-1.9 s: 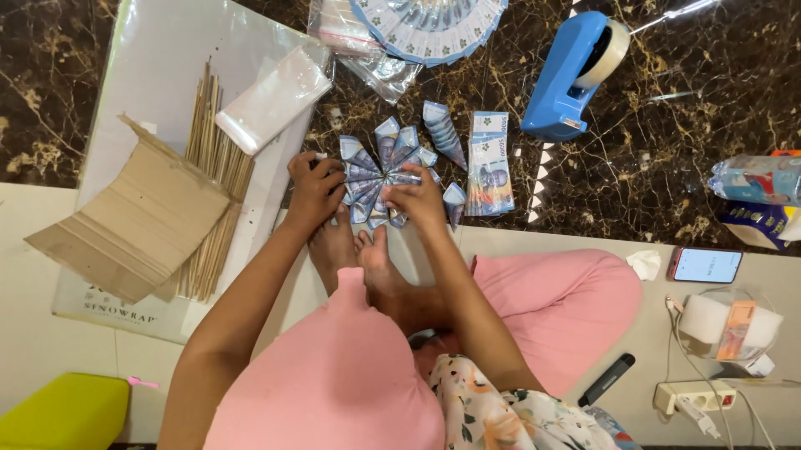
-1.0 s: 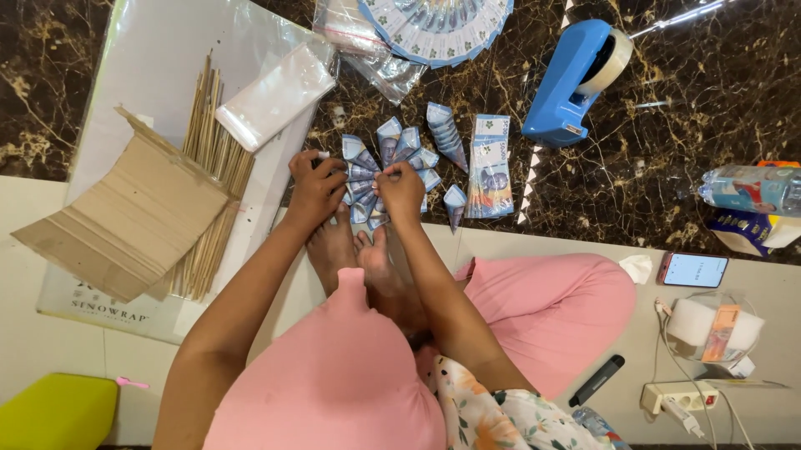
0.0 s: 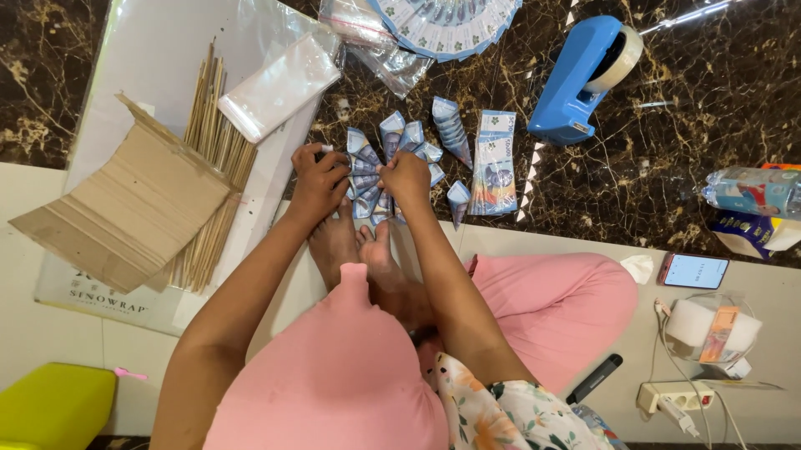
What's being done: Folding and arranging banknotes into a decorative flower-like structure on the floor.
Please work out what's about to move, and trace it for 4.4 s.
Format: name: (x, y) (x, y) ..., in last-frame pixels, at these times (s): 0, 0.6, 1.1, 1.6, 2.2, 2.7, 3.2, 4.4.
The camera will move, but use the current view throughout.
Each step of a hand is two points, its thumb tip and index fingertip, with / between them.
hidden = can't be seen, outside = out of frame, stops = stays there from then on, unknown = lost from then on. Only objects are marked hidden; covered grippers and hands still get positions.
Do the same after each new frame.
flower of rolled blue banknotes: (386, 170) (384, 170) (382, 168) (384, 170) (392, 174) (450, 200) (514, 219) (491, 199)
left hand: (348, 172)/(348, 176) (347, 172)/(348, 175) (345, 172)/(345, 176) (345, 169)/(346, 177) (370, 163)/(363, 172) (439, 182)/(453, 196) (502, 235)/(496, 217) (471, 227)/(461, 225)
right hand: (380, 173)/(385, 178) (380, 174)/(385, 180) (379, 174)/(383, 178) (381, 185)/(387, 179) (403, 187)/(406, 153) (443, 208)/(454, 215) (500, 212)/(507, 202) (603, 148)/(619, 134)

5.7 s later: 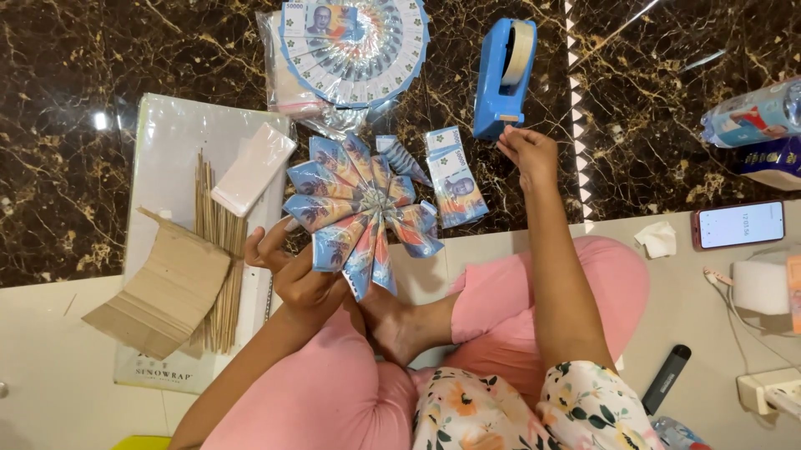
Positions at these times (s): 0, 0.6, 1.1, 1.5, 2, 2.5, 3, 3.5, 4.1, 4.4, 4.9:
flower of rolled blue banknotes: (367, 207) (363, 214) (376, 221) (387, 221) (389, 224) (386, 226) (383, 223) (372, 231) (355, 212) (366, 211) (363, 215)
single rolled blue banknote cone: hidden hidden hidden hidden hidden hidden hidden (422, 217) (424, 222) (414, 199) (338, 169)
left hand: (353, 247)/(349, 255) (350, 255)/(347, 261) (335, 262)/(353, 243) (377, 271)/(372, 275) (358, 270)/(362, 283) (366, 267)/(374, 272) (376, 258)/(371, 258) (334, 219)/(334, 222) (317, 211)/(312, 217) (338, 230)/(322, 226) (341, 206)/(339, 185)
right hand: (510, 128)/(509, 132) (501, 148)/(503, 149) (410, 251)/(408, 186) (407, 250)/(407, 198) (403, 254)/(405, 211) (398, 250)/(398, 210) (390, 250)/(398, 201) (440, 208)/(444, 168) (425, 239)/(424, 223) (416, 215)/(414, 208) (339, 175)/(339, 175)

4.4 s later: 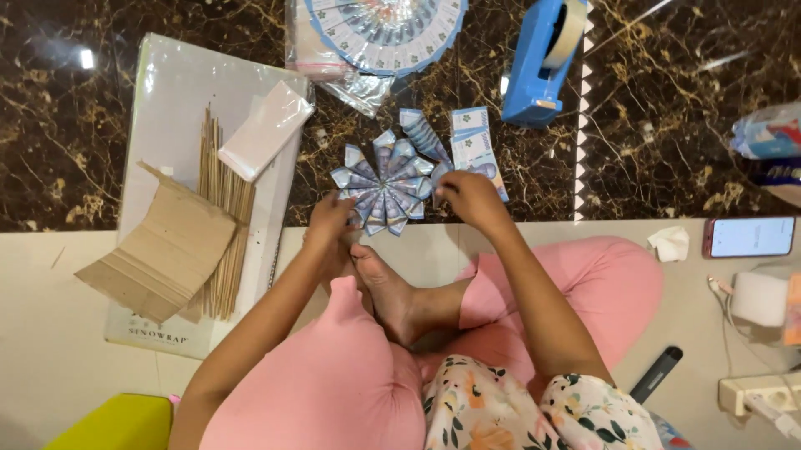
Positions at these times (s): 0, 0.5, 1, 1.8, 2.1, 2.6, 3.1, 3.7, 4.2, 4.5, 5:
flower of rolled blue banknotes: (383, 184) (382, 188) (380, 191) (386, 184) (392, 184) (394, 183) stops
single rolled blue banknote cone: (441, 177) (363, 136) (357, 151) hidden hidden hidden hidden hidden hidden hidden hidden
left hand: (353, 200)/(335, 194) (360, 175)/(360, 153) (353, 170)/(350, 157) (351, 189)/(355, 163) (363, 202)/(362, 173) (363, 204)/(358, 177) (366, 206)/(361, 177) (368, 204)/(365, 197) (365, 200)/(364, 197) stops
right hand: (441, 194)/(439, 187) (363, 143)/(363, 143) (361, 164)/(358, 158) (425, 203)/(415, 168) (434, 174)/(414, 151) (391, 195)/(388, 187) (385, 193)/(381, 184) (385, 192)/(381, 185) (523, 102)/(531, 99) (558, 89)/(554, 97) (566, 92)/(566, 95)

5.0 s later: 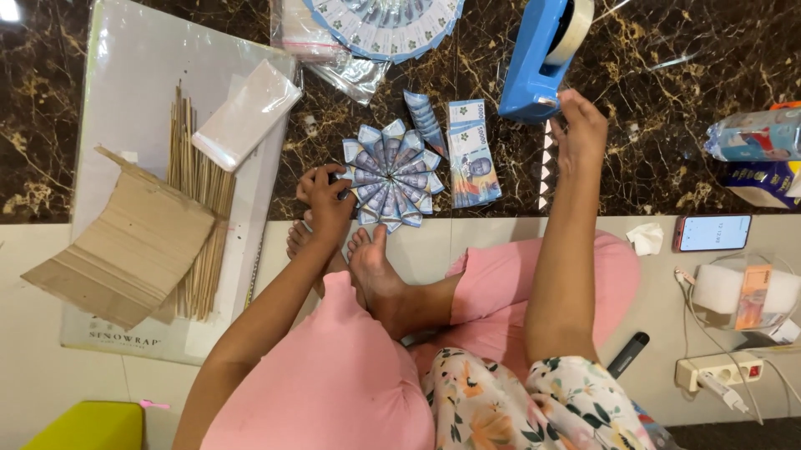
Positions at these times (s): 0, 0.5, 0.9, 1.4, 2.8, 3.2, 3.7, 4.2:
left hand: (350, 194)/(353, 193) (352, 193)/(353, 191) (354, 193)/(354, 191) (352, 192)/(353, 191) (353, 193)/(354, 193) (354, 194)/(354, 192) (353, 196)/(351, 185) (354, 173)/(336, 152)
right hand: (567, 92)/(564, 94) (550, 108)/(548, 113) (558, 114)/(560, 115) (409, 182)/(436, 151) (381, 180)/(395, 179) (381, 196)/(395, 192) (555, 89)/(566, 88) (576, 84)/(569, 90)

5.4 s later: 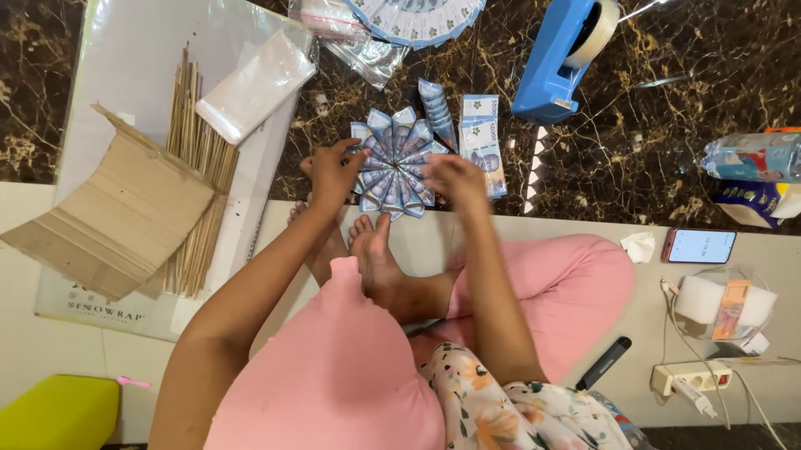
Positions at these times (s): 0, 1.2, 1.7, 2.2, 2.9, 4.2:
left hand: (364, 154)/(361, 145) (377, 166)/(339, 129) (382, 162)/(344, 125) (381, 162)/(346, 125) (381, 163)/(349, 126) (388, 171)/(373, 163)
right hand: (438, 163)/(436, 160) (385, 162)/(387, 160) (383, 163)/(387, 159) (382, 161)/(395, 156) (385, 150)/(399, 141) (413, 186)/(415, 184)

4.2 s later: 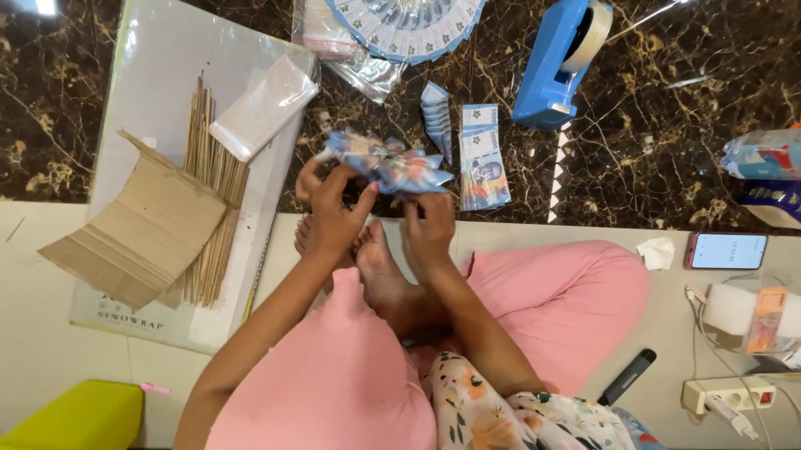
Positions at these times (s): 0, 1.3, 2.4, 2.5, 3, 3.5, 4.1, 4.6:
flower of rolled blue banknotes: (389, 164) (371, 163) (368, 163) stops
left hand: (380, 184)/(365, 177) (333, 178)/(337, 182) (338, 182)/(335, 179) (337, 182)/(334, 179) (335, 183)/(334, 181) (333, 185)/(333, 188) (334, 187)/(336, 184) (333, 184)/(336, 182)
right hand: (406, 198)/(406, 196) (568, 107)/(569, 109) (556, 143)/(564, 148) (531, 154)/(533, 156) (364, 178)/(363, 173) (358, 181)/(356, 179) (353, 176)/(369, 172) (356, 194)/(372, 192)

